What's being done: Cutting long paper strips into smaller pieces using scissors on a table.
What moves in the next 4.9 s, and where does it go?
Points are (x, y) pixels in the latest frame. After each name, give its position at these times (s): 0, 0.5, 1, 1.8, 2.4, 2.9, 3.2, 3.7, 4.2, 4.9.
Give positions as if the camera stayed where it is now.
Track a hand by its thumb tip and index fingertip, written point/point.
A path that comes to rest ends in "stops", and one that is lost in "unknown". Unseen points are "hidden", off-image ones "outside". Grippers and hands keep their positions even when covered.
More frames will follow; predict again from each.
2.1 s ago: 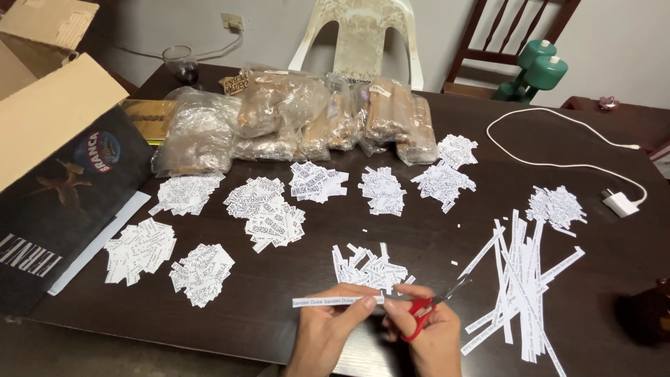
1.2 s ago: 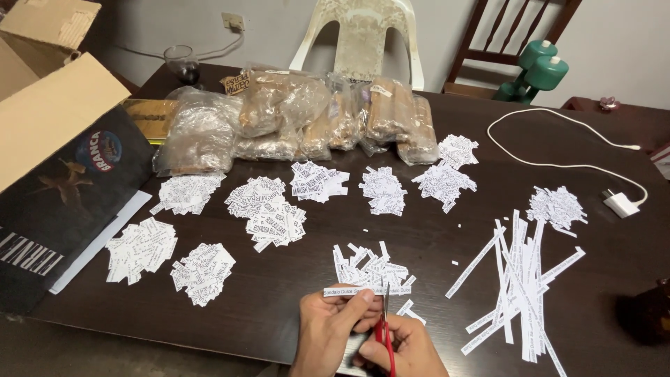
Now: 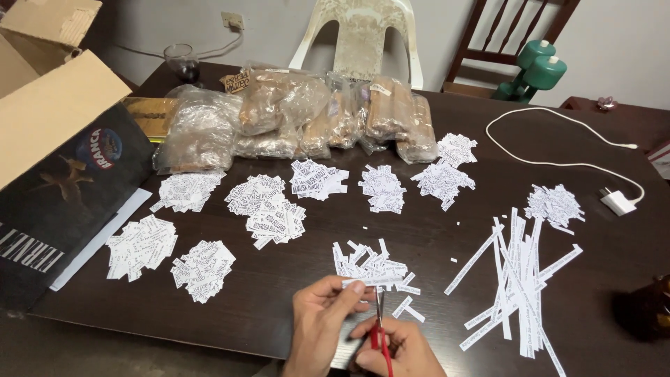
red-handled scissors: (379, 323) (378, 321) (437, 340) (519, 344) (432, 373) (452, 368) (481, 361) (478, 347) (404, 346) (459, 351)
long printed paper strip: (472, 260) (472, 260) (472, 260) (485, 283) (426, 330) (365, 342) (352, 318) (334, 318) (334, 303) (405, 292)
left hand: (361, 285)/(368, 292) (368, 293)/(375, 307) (389, 315)/(338, 332) outside/(448, 333) (379, 360)/(386, 366) (317, 323)/(315, 329) (287, 322)/(250, 311) (377, 312)/(378, 337) (379, 302)/(385, 305) (440, 302)/(435, 306)
right hand: (356, 356)/(353, 341) (354, 346)/(353, 337) (428, 356)/(401, 358) (490, 358)/(491, 309) outside/(406, 366) (419, 363)/(423, 359) (439, 341)/(444, 336) (440, 330)/(448, 323) (378, 368)/(375, 356) (435, 342)/(433, 350)

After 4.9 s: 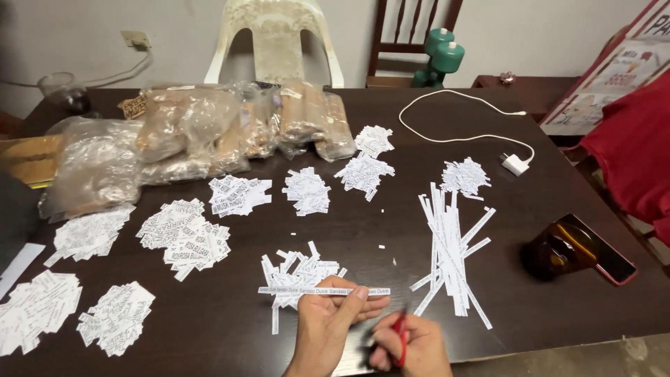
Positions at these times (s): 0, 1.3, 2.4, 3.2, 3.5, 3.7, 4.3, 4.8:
red-handled scissors: (400, 331) (362, 322) (333, 328) (375, 296) (380, 291) (346, 309) (325, 327) (369, 297)
long printed paper strip: (325, 291) (316, 294) (284, 298) (282, 313) (292, 308) (277, 296) (298, 303) (294, 315)
left hand: (365, 291)/(363, 296) (333, 293)/(340, 301) (307, 293)/(313, 298) (311, 306)/(322, 297) (294, 306)/(307, 301) (280, 295)/(294, 292) (301, 300)/(312, 307) (307, 311)/(316, 315)
right hand: (377, 328)/(377, 337) (343, 345)/(339, 339) (309, 352)/(310, 345) (331, 311)/(332, 302) (339, 299)/(347, 294) (332, 341)/(320, 326) (306, 357)/(301, 350) (328, 309)/(337, 296)

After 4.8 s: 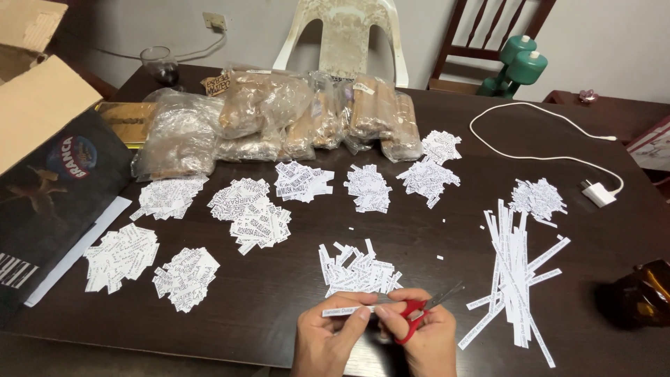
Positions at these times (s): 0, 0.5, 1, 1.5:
red-handled scissors: (424, 307) (371, 336) (372, 331) (520, 355)
long printed paper strip: (350, 310) (364, 292) (355, 301) hidden
left hand: (365, 309)/(373, 314) (356, 294)/(363, 298) (361, 299)/(367, 307) (416, 375)/(424, 355)
right hand: (380, 310)/(389, 299) (355, 366)/(345, 351) (356, 360)/(351, 362) (506, 368)/(470, 354)

